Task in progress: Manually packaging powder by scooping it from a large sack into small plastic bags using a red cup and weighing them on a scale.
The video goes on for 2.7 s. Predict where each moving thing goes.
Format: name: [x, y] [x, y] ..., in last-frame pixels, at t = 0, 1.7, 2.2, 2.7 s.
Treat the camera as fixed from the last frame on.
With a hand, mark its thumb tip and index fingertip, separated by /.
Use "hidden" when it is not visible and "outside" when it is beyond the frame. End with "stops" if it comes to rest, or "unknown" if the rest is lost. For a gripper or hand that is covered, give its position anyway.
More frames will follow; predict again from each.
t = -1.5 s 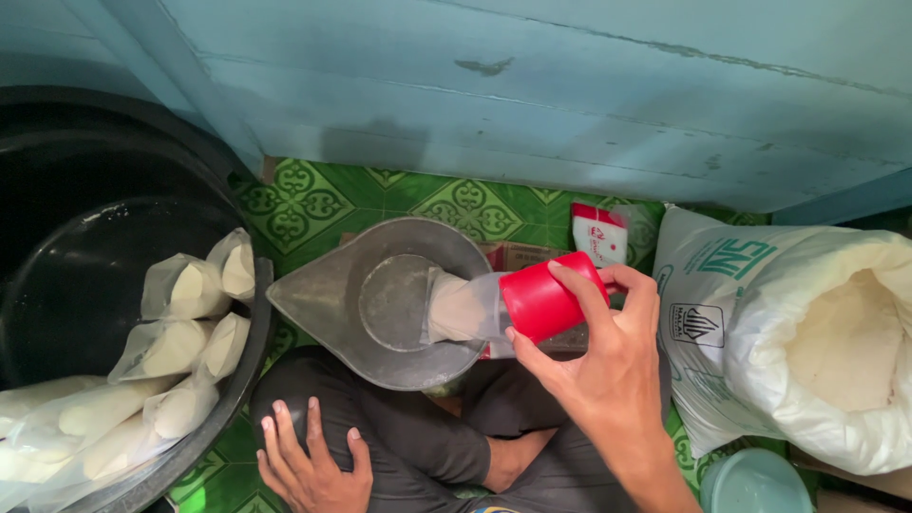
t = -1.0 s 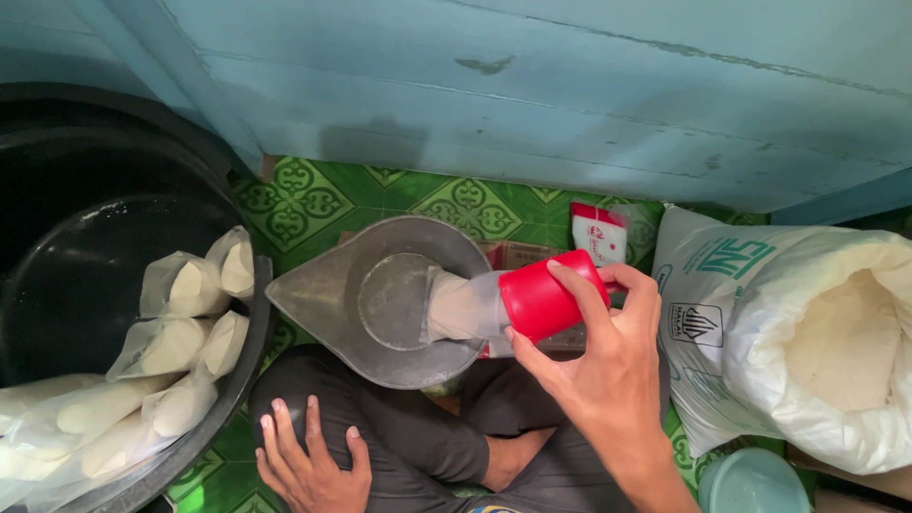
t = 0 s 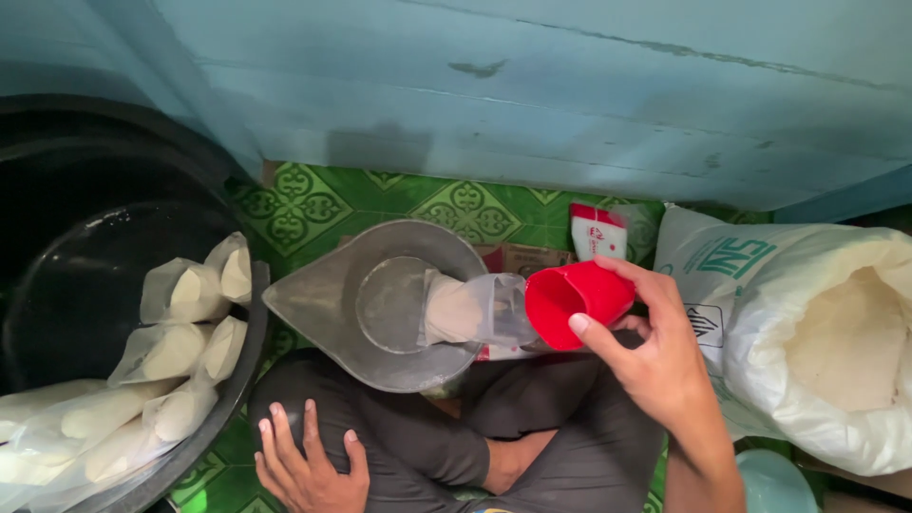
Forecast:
red plastic cup: [577, 302] [897, 338] [875, 330] [876, 333]
right hand: [581, 325]/[599, 266] [887, 357]/outside [871, 348]/[911, 323] [871, 351]/outside

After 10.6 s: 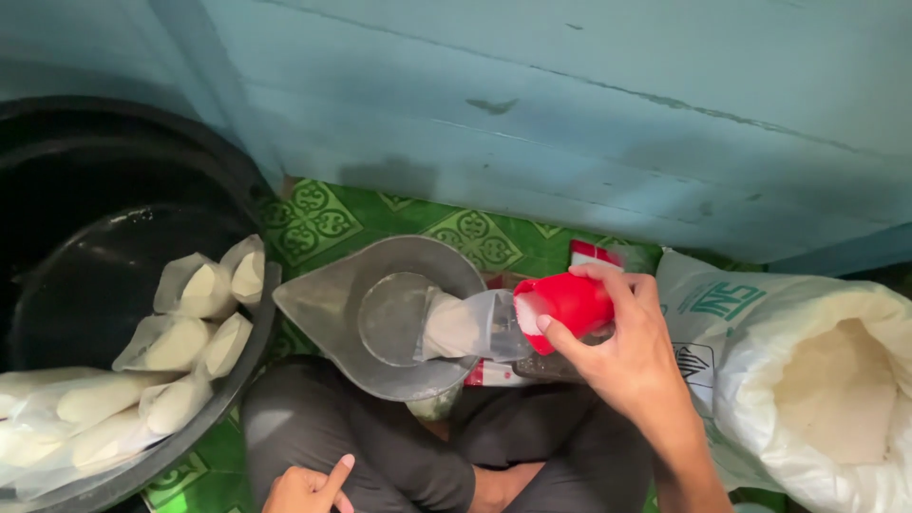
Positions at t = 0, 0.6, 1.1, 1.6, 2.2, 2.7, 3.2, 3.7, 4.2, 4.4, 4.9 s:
red plastic cup: [563, 309] [545, 310] [540, 307] [537, 309] stops
right hand: [550, 329]/[581, 272] [524, 333]/[561, 276] [511, 333]/[555, 275] [507, 330]/[553, 275] [507, 328]/[554, 275] [506, 329]/[553, 273] stops

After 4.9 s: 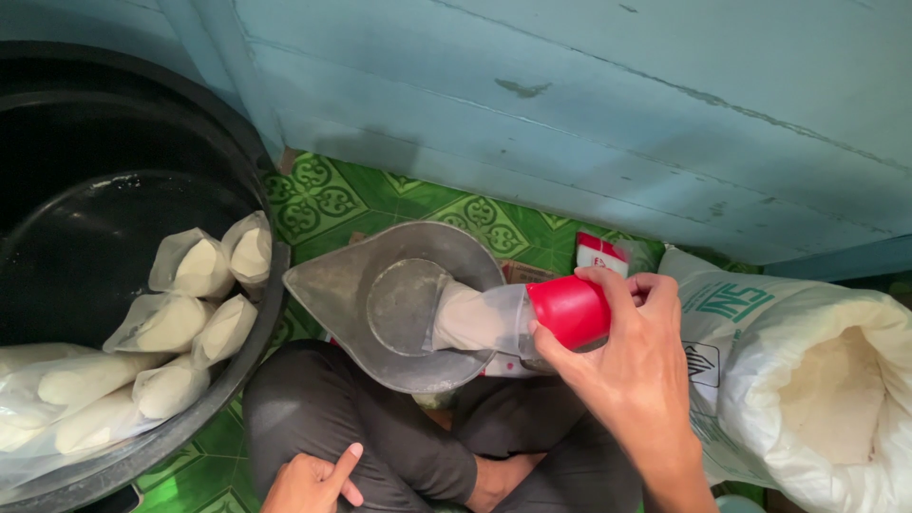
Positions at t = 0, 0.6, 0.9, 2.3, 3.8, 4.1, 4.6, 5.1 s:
red plastic cup: [570, 309] [567, 309] [567, 309] [572, 309] [619, 459] [613, 450] [604, 445] [602, 448]
small clear plastic bag of powder: [477, 318] [477, 318] [477, 318] [477, 318] [536, 318] [520, 318] [452, 305] [459, 301]
left hand: [355, 453]/[350, 504] [356, 452]/[349, 504] [356, 451]/[349, 504] [356, 449]/[351, 502] [518, 331]/[516, 268] [485, 327]/[503, 300] [394, 308]/[414, 296] [424, 312]/[436, 290]
right hand: [538, 330]/[587, 275] [536, 332]/[584, 273] [536, 333]/[584, 273] [540, 331]/[590, 274] [654, 466]/[627, 431] [647, 458]/[620, 424] [637, 452]/[610, 418] [633, 455]/[609, 420]

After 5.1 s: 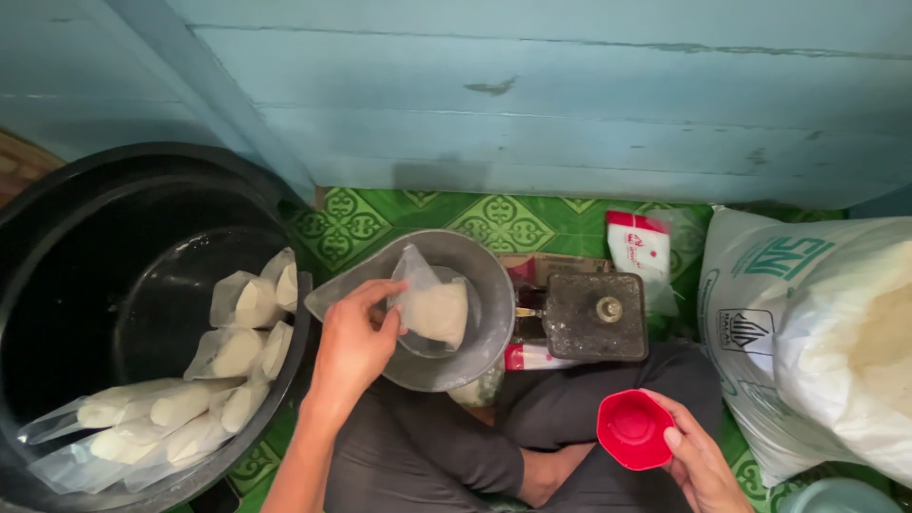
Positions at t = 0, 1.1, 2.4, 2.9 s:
small clear plastic bag of powder: [430, 302] [525, 305] [501, 300] [495, 316]
left hand: [394, 317]/[405, 296] [497, 312]/[519, 272] [502, 350]/[502, 333] [514, 371]/[512, 373]

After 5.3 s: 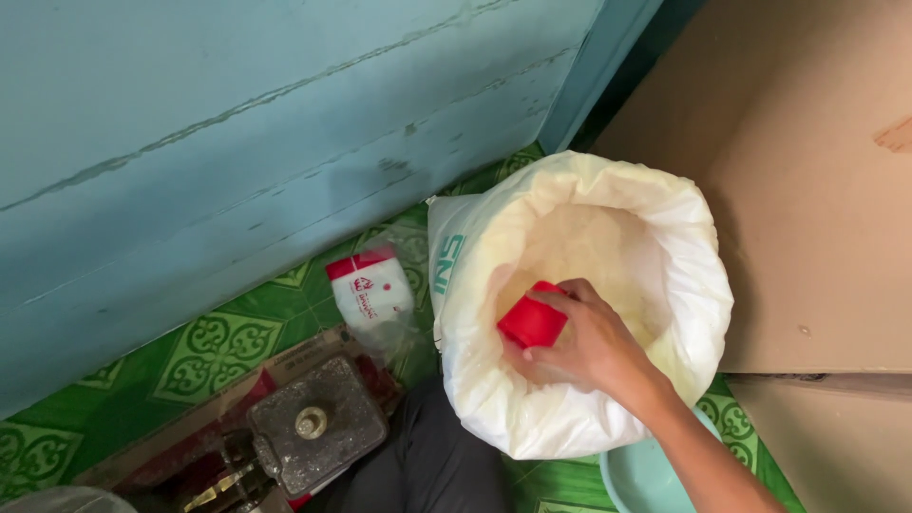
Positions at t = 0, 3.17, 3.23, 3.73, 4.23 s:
red plastic cup: [533, 318] [559, 313] [560, 316] [487, 387] outside
right hand: [530, 358]/[532, 299] [577, 308]/[562, 280] [579, 308]/[563, 280] [518, 388]/[498, 338] outside/[309, 485]

